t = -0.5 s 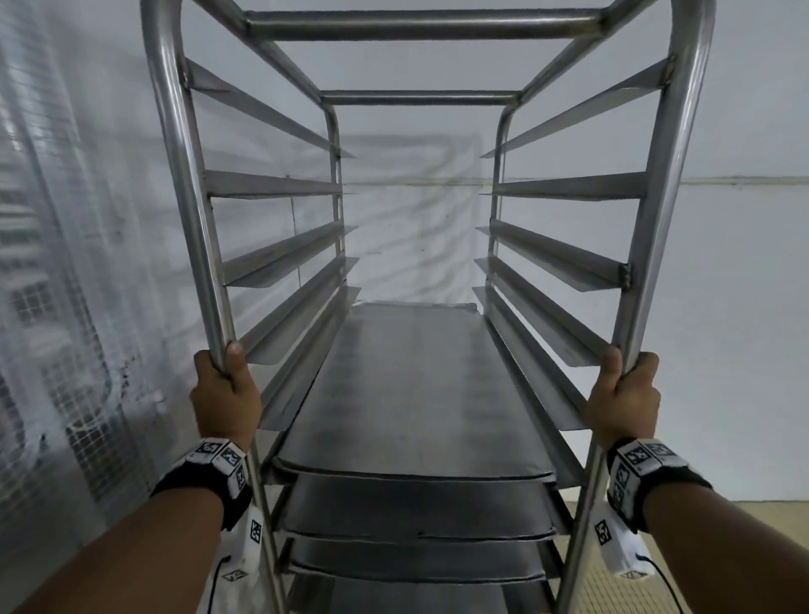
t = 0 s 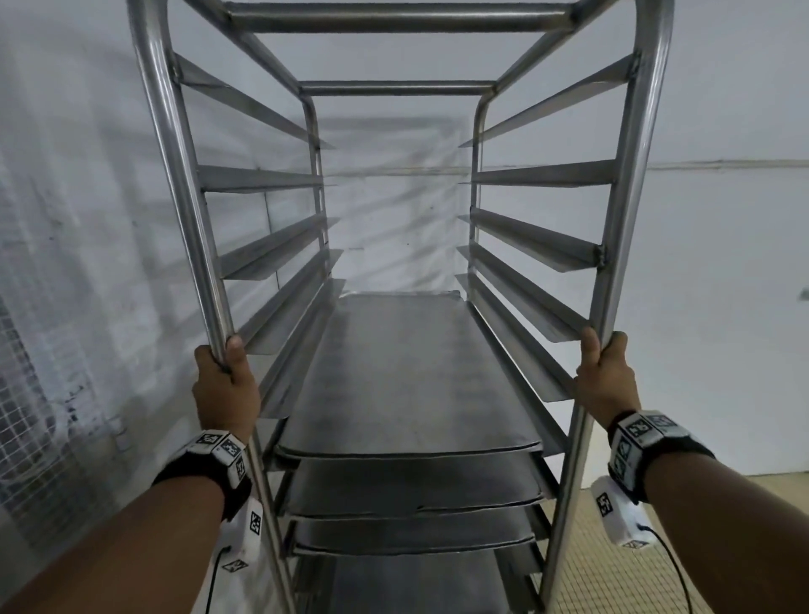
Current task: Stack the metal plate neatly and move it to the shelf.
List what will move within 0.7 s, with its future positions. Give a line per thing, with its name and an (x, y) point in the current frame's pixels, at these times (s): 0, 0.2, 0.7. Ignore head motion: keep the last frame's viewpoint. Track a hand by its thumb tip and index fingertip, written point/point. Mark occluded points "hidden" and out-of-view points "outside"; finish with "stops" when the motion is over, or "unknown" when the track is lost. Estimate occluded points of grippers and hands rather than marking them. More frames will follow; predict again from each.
left hand: (230, 340)/(225, 356) (235, 333)/(231, 352) (248, 325)/(233, 348)
right hand: (588, 329)/(597, 352) (582, 323)/(590, 347) (561, 318)/(574, 348)

